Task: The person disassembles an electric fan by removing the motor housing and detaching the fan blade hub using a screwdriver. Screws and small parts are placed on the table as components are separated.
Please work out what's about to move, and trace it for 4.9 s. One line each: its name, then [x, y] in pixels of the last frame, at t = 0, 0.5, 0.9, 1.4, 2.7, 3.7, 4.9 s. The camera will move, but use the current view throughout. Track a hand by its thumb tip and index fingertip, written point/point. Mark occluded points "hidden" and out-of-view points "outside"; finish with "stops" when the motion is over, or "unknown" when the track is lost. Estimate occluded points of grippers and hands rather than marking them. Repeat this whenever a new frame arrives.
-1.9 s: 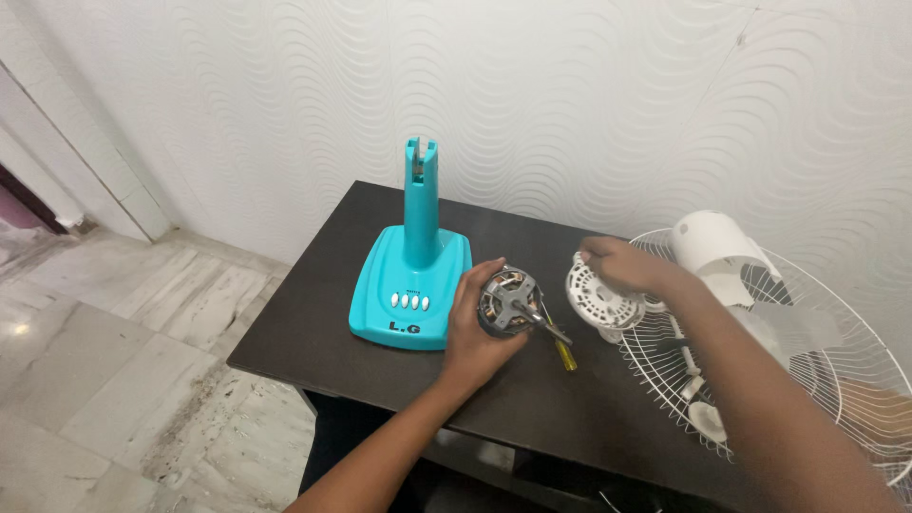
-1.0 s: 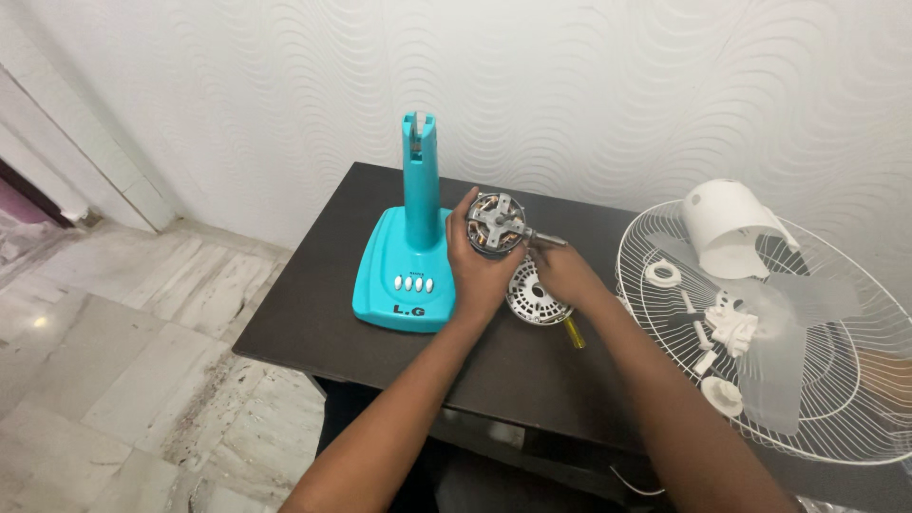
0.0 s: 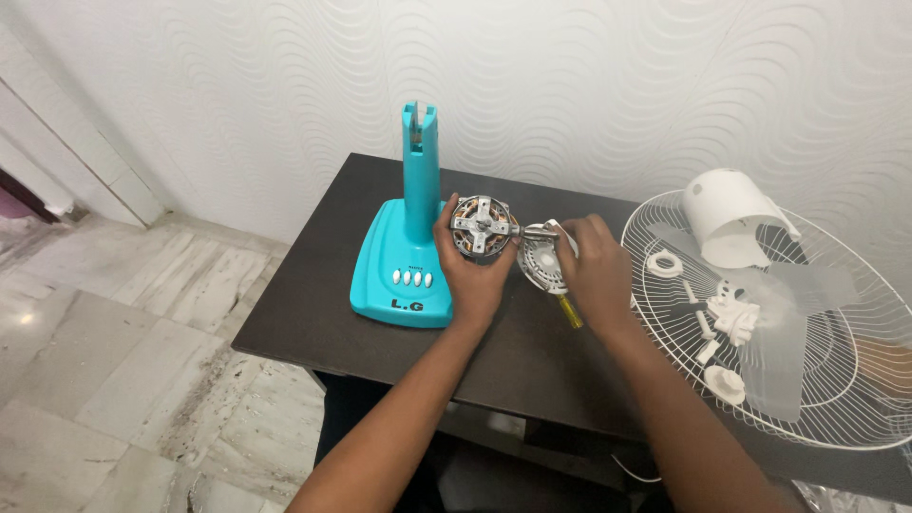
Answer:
metal fan motor: [480, 227] [475, 227] [475, 227] [473, 224] [446, 226] [453, 239] [454, 243]
round white perforated motor cover: [544, 261] [548, 279] [558, 262] [571, 235] [576, 241] [570, 242] [526, 236]
left hand: [518, 239]/[456, 197] [513, 238]/[452, 199] [514, 237]/[453, 197] [512, 233]/[449, 197] [476, 255]/[439, 187] [475, 271]/[451, 201] [474, 275]/[455, 205]
right hand: [556, 233]/[566, 232] [564, 287]/[575, 283] [578, 287]/[588, 285] [588, 238]/[603, 245] [568, 259]/[584, 248] [566, 260]/[572, 252] [593, 246]/[589, 246]

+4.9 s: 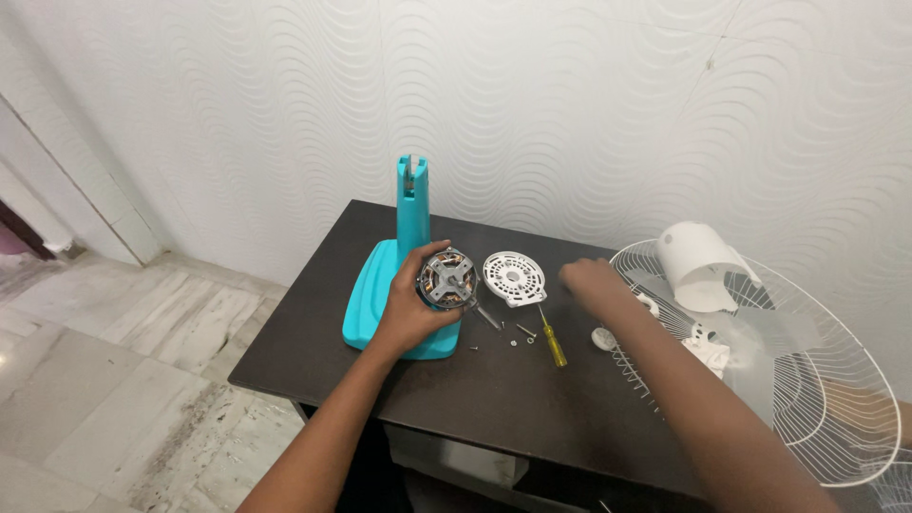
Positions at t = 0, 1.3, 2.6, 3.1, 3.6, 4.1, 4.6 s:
small screw: [475, 348] [480, 351] [572, 277] hidden hidden hidden hidden
right hand: [578, 286]/[574, 285] [481, 350]/[480, 343] [576, 279]/[572, 274] [575, 292]/[573, 289] [567, 284]/[553, 274] [516, 346]/[515, 338] [536, 329]/[536, 323]

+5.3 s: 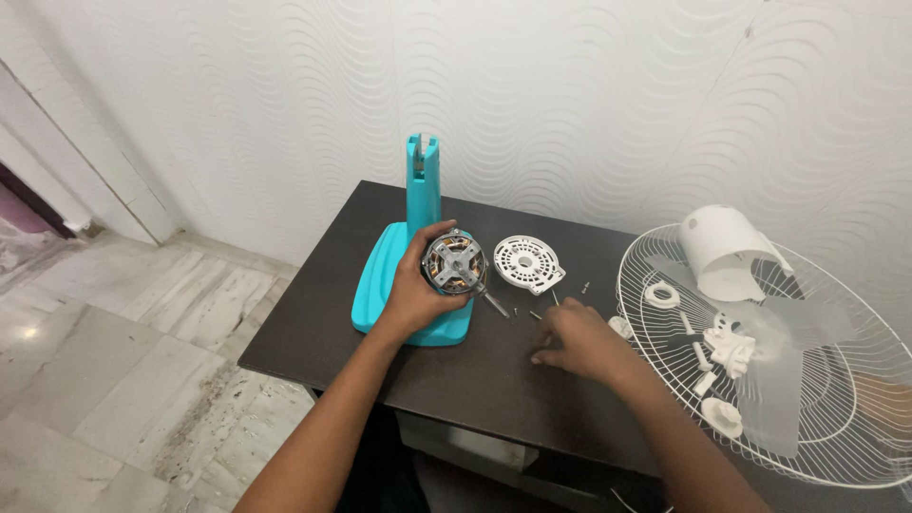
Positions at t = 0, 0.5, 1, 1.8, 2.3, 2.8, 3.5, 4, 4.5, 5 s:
metal fan motor: [453, 264] [455, 262] [455, 263] [456, 262] [455, 263] [457, 262] [520, 275] [512, 283] [495, 291] [517, 302]
round white perforated motor cover: [526, 262] [526, 262] [526, 262] [526, 262] [524, 259] [529, 236] [609, 281] [580, 275] [543, 283] [515, 287]
small screw: [514, 311] [513, 307] [568, 270] hidden hidden hidden hidden hidden hidden hidden
left hand: [472, 297]/[454, 224] [473, 296]/[456, 225] [472, 296]/[457, 224] [472, 296]/[457, 224] [472, 297]/[457, 223] [471, 295]/[458, 222] [533, 308]/[517, 240] [534, 314]/[507, 244] [544, 314]/[503, 259] [542, 317]/[464, 243]
right hand: [539, 351]/[541, 340] [530, 313]/[521, 311] [574, 280]/[566, 263] [593, 291]/[597, 286] [538, 290]/[546, 258] [527, 241]/[535, 235] [619, 279]/[614, 266] [578, 279]/[589, 256] [541, 308]/[561, 273] [514, 307]/[530, 277]

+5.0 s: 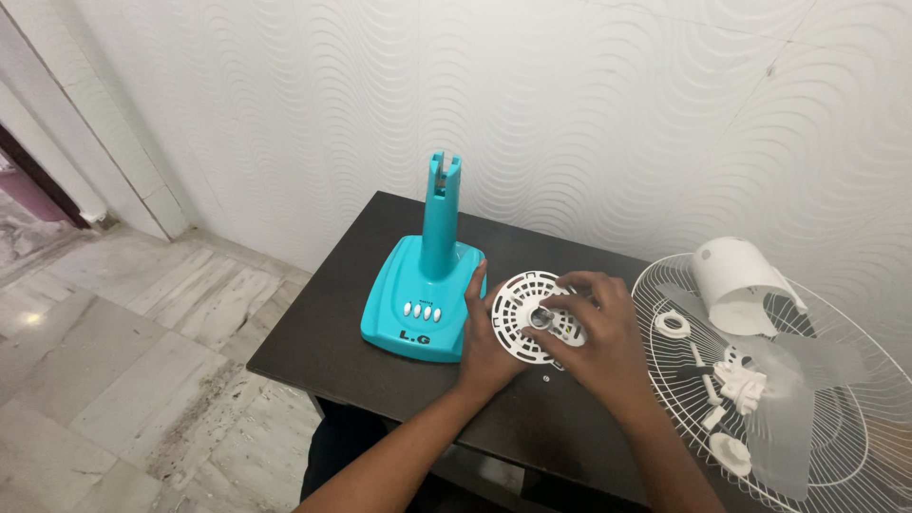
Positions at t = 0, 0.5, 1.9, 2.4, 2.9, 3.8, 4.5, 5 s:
round white perforated motor cover: [537, 316] [533, 315] [526, 299] [537, 318] [552, 299] [540, 327] stops
left hand: [555, 342]/[480, 263] [557, 341]/[474, 259] [543, 337]/[482, 258] [545, 337]/[474, 271] [550, 346]/[492, 258] [551, 344]/[525, 289] stops
right hand: [529, 332]/[547, 302] [598, 323]/[607, 272] [569, 372]/[578, 289] [518, 373]/[542, 279] [541, 340]/[550, 262] [524, 384]/[531, 287] [527, 387]/[538, 289] [522, 391]/[554, 278]

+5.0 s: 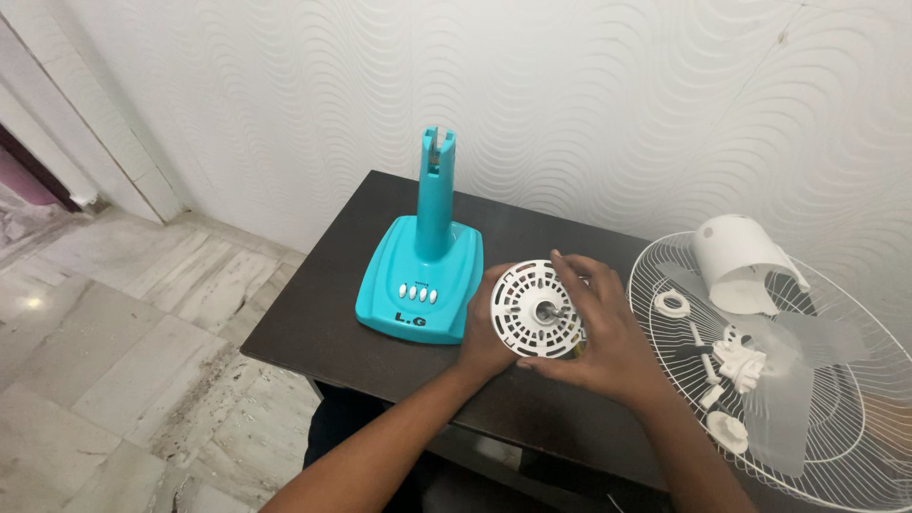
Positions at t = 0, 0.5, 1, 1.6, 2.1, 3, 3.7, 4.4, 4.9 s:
round white perforated motor cover: [540, 309] [536, 305] [533, 301] [534, 302] [516, 282] stops
right hand: [521, 371]/[554, 256] [515, 367]/[552, 253] [513, 366]/[545, 249] [514, 363]/[544, 249] [631, 260]/[647, 222] [605, 310]/[601, 304] [613, 287]/[603, 271] [572, 322]/[563, 295] [567, 323]/[557, 309]

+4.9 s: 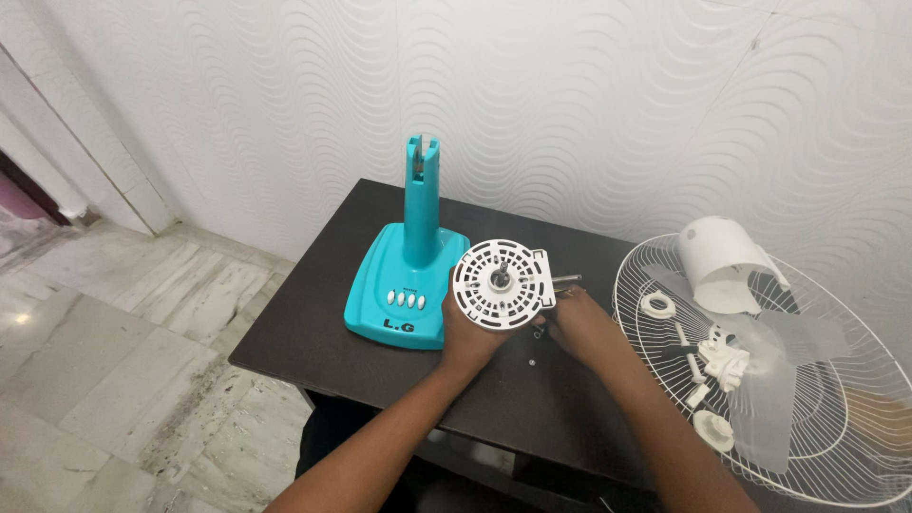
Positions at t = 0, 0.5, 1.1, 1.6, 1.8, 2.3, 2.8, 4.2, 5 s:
round white perforated motor cover: [500, 284] [501, 288] [508, 294] [509, 295] [511, 292] [513, 292] [516, 295] [511, 288] [520, 303]
left hand: [542, 317]/[489, 267] [542, 321]/[489, 270] [541, 324]/[494, 271] [536, 319]/[492, 272] [537, 320]/[491, 271] [536, 316]/[491, 266] [530, 312]/[491, 265] [538, 322]/[493, 270] [544, 325]/[512, 273]
right hand: [554, 325]/[544, 312] [603, 272]/[602, 261] [538, 293]/[534, 281] [537, 302]/[530, 290] [538, 301]/[530, 287] [538, 296]/[532, 284] [542, 297]/[542, 284] [528, 289]/[548, 283] [618, 276]/[603, 261]

